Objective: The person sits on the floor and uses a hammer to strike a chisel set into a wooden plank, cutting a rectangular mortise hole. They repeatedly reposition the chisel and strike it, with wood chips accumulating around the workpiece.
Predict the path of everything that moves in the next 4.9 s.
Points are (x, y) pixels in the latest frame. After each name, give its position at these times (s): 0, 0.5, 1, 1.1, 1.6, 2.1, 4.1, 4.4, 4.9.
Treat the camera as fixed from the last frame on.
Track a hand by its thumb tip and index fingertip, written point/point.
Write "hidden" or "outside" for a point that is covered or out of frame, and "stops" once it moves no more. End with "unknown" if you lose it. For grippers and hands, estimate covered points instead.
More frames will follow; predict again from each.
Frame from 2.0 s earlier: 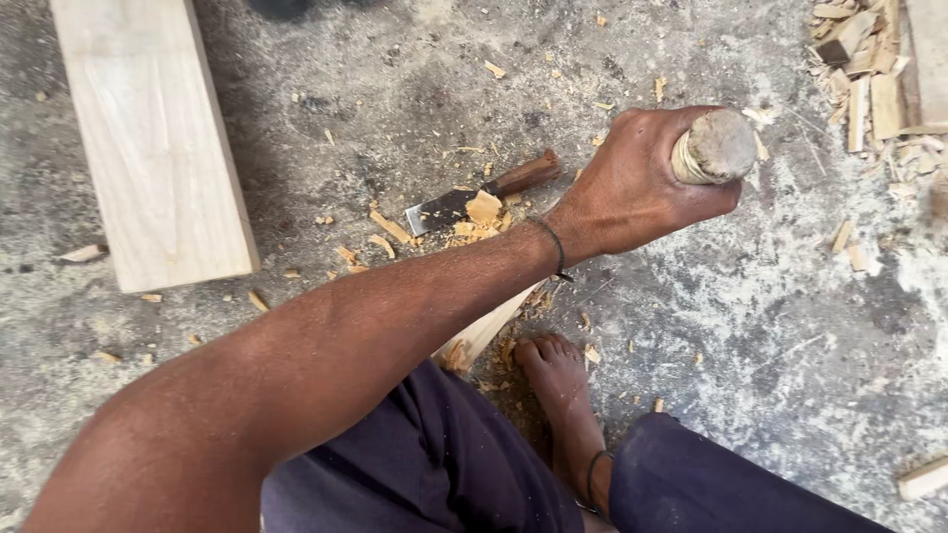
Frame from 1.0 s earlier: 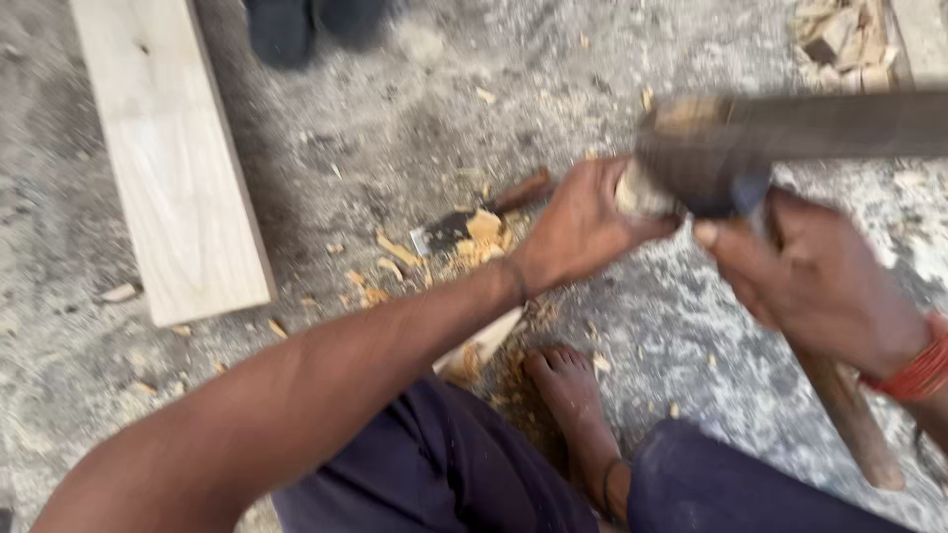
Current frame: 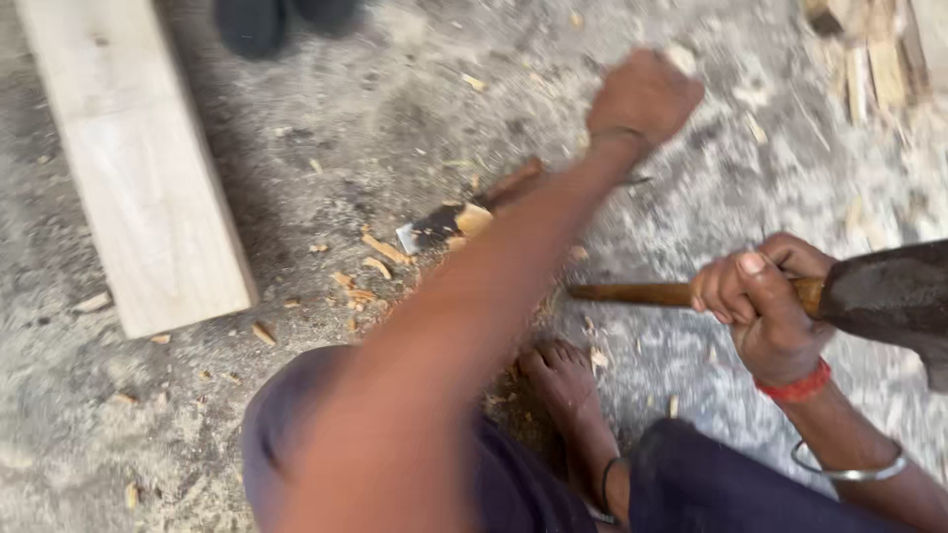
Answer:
chisel with round twine-wrapped handle: (678, 61) (690, 63) (687, 96) (686, 91) (689, 100) (689, 108) (675, 146) (642, 192) (681, 116)
adze-style hammer with wooden handle: (807, 298) (799, 292) (806, 296) (806, 296) (804, 297) (785, 287) (771, 192) (796, 208) (807, 296)
left hand: (697, 100)/(673, 116) (739, 121)/(718, 86) (728, 138)/(715, 116) (728, 135)/(715, 102) (732, 146)/(716, 115) (733, 160)/(717, 120) (710, 180)/(710, 133) (690, 218)/(688, 163) (697, 164)/(675, 158)
right hand: (752, 255)/(756, 292) (753, 252)/(755, 289) (753, 255)/(760, 294) (758, 255)/(759, 293) (750, 254)/(754, 293) (715, 251)/(716, 277) (642, 265)/(659, 279) (766, 231)/(776, 288) (761, 269)/(759, 308)

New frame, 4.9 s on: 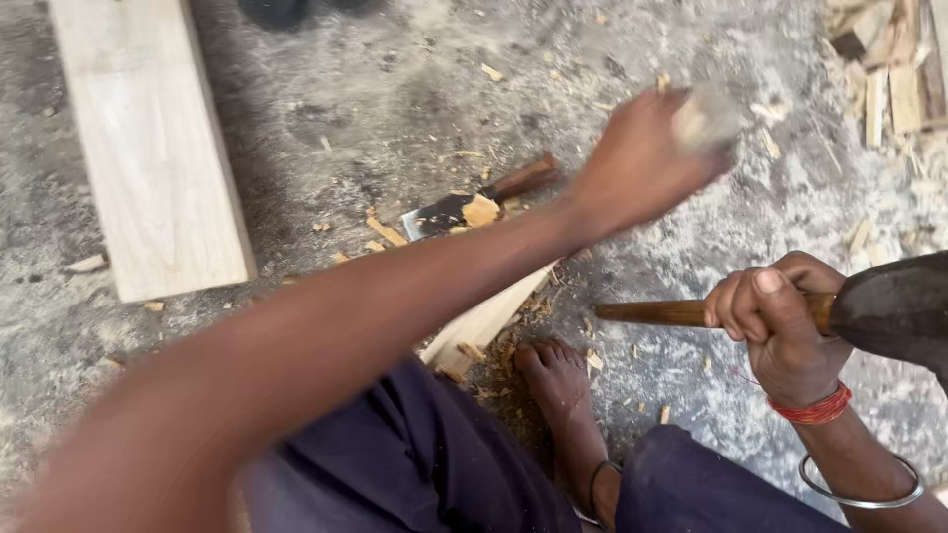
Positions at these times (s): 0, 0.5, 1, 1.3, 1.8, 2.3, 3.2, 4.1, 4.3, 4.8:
chisel with round twine-wrapped handle: (704, 121) (743, 109) (718, 90) (724, 121) (772, 182) (739, 135) (718, 138) (708, 162) (663, 174) (706, 77)
adze-style hammer with wooden handle: (815, 312) (809, 309) (827, 329) (830, 334) (822, 329) (811, 316) (930, 447) (947, 147) (778, 215) (788, 314)
left hand: (715, 171)/(693, 164) (745, 126)/(731, 120) (773, 136)/(757, 99) (761, 171)/(751, 132) (788, 243)/(798, 179) (765, 182)/(764, 135) (744, 186)/(741, 130) (726, 205)/(724, 154) (707, 211)/(704, 158) (726, 101)/(698, 123)
right hand: (771, 282)/(764, 321) (760, 272)/(759, 310) (781, 288)/(776, 324) (783, 292)/(774, 322) (769, 287)/(765, 326) (700, 295)/(706, 301) (536, 349)/(526, 326) (536, 364)/(529, 351) (608, 282)/(617, 298) (728, 277)/(729, 309)

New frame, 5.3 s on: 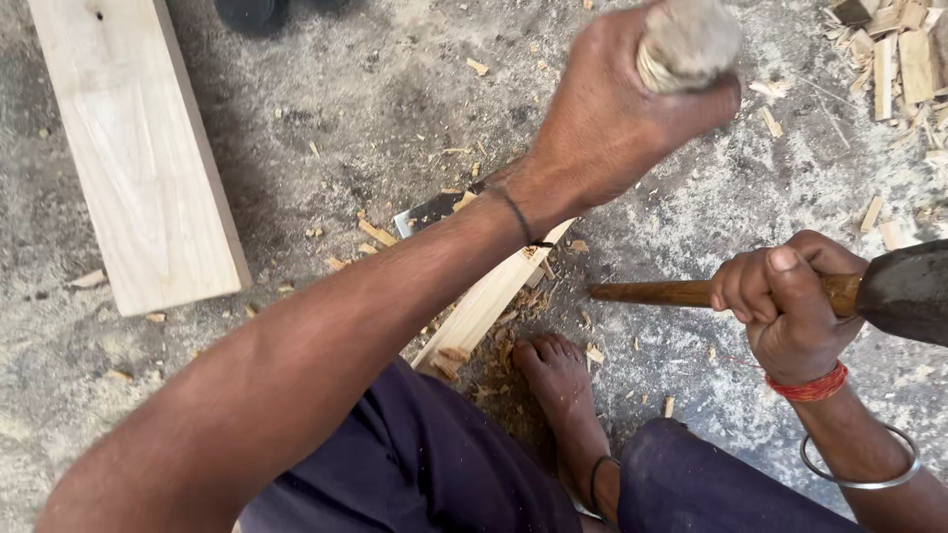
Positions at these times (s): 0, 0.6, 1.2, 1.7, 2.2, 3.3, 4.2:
chisel with round twine-wrapped handle: (687, 44) (708, 75) (741, 127) (710, 99) (720, 124) (689, 134) (683, 101)
adze-style hammer with wooden handle: (837, 293) (843, 299) (841, 298) (916, 223) (888, 211) (801, 175) (821, 282)
left hand: (745, 98)/(729, 48) (753, 127)/(741, 89) (774, 177)/(767, 108) (748, 152)/(740, 90) (751, 179)/(748, 109) (728, 176)/(733, 136) (717, 137)/(693, 143)
right hand: (783, 255)/(778, 297) (787, 259)/(784, 299) (653, 302)/(653, 311) (545, 356)/(536, 338) (548, 357)/(539, 340) (782, 215)/(777, 214) (757, 264)/(764, 283)

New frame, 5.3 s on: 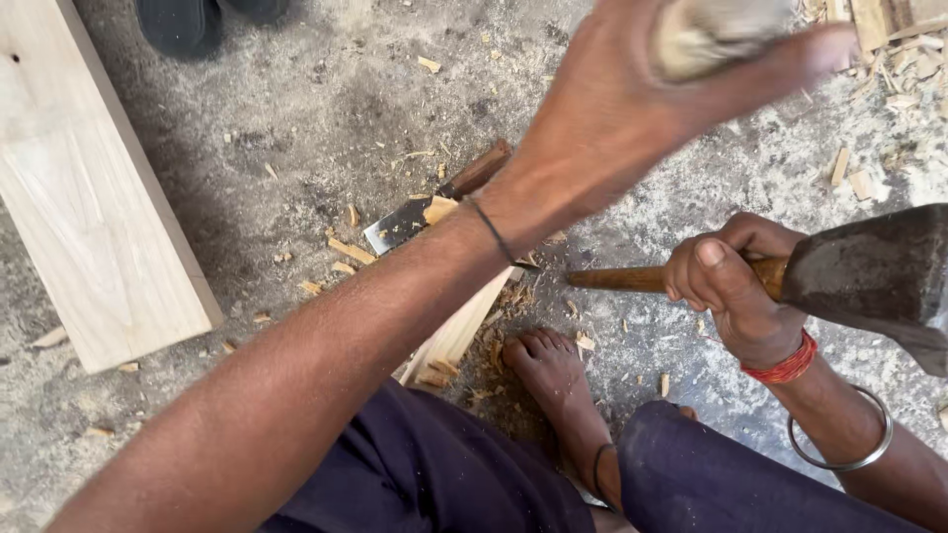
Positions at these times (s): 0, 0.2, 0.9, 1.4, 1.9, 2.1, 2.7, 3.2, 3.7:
chisel with round twine-wrapped handle: (714, 30) (641, 65) (657, 72) (679, 82) (696, 98) (682, 80) (679, 76) (675, 96) (659, 76)
adze-style hammer with wooden handle: (770, 278) (777, 277) (776, 285) (778, 285) (771, 274) (770, 279) (772, 282) (771, 262) (898, 252)
left hand: (771, 104)/(724, 78) (706, 103)/(682, 89) (715, 118)/(696, 91) (727, 137)/(706, 102) (738, 152)/(722, 91) (728, 138)/(714, 98) (725, 131)/(707, 99) (726, 141)/(710, 93) (702, 128)/(689, 79)
right hand: (716, 246)/(719, 281) (723, 241)/(720, 276) (723, 248)/(725, 285) (724, 250)/(722, 284) (714, 241)/(715, 275) (713, 251)/(712, 284) (711, 266)/(715, 265) (539, 355)/(526, 342) (531, 352)/(520, 336)

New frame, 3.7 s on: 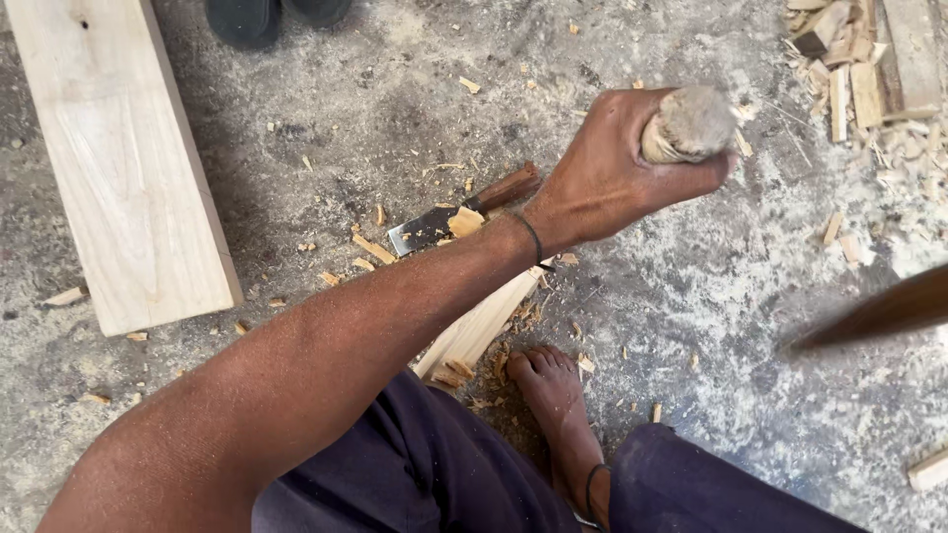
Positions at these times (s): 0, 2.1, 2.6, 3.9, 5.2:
chisel with round twine-wrapped handle: (689, 126) (647, 164) (679, 81) (677, 89) (704, 146)
adze-style hammer with wooden handle: (881, 314) (747, 187) (774, 291) (784, 320) (868, 270)
left hand: (724, 176)/(715, 132) (681, 207)/(669, 168) (698, 118)/(678, 127) (717, 131)/(705, 106) (736, 195)/(731, 143)
right hand: (526, 373)/(516, 355) (636, 264)/(650, 286) (713, 260)/(719, 293) (737, 290)/(740, 318) (538, 373)/(527, 357)

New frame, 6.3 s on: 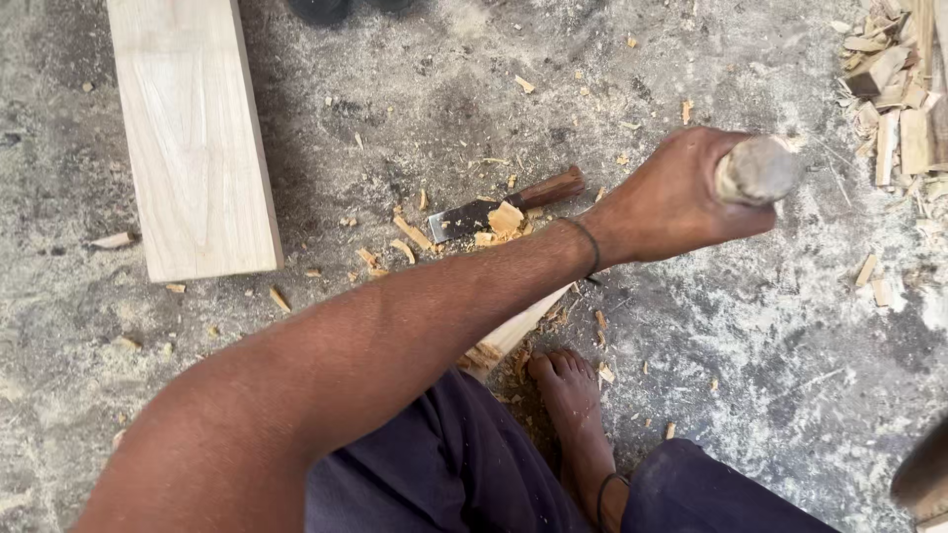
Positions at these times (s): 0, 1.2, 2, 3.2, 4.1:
chisel with round twine-wrapped handle: (757, 172) (716, 176) (721, 101) (737, 117) (752, 148)
adze-style hammer with wooden handle: (924, 466) (800, 235) (833, 352) (814, 364) (828, 353)
left hand: (774, 225)/(775, 173) (734, 220)/(730, 195) (778, 145)/(751, 166) (787, 157)/(771, 144) (791, 205)/(786, 146)
right hand: (545, 362)/(536, 340) (550, 378)/(545, 366) (778, 312)/(767, 346) (764, 325)/(750, 352) (553, 383)/(546, 369)

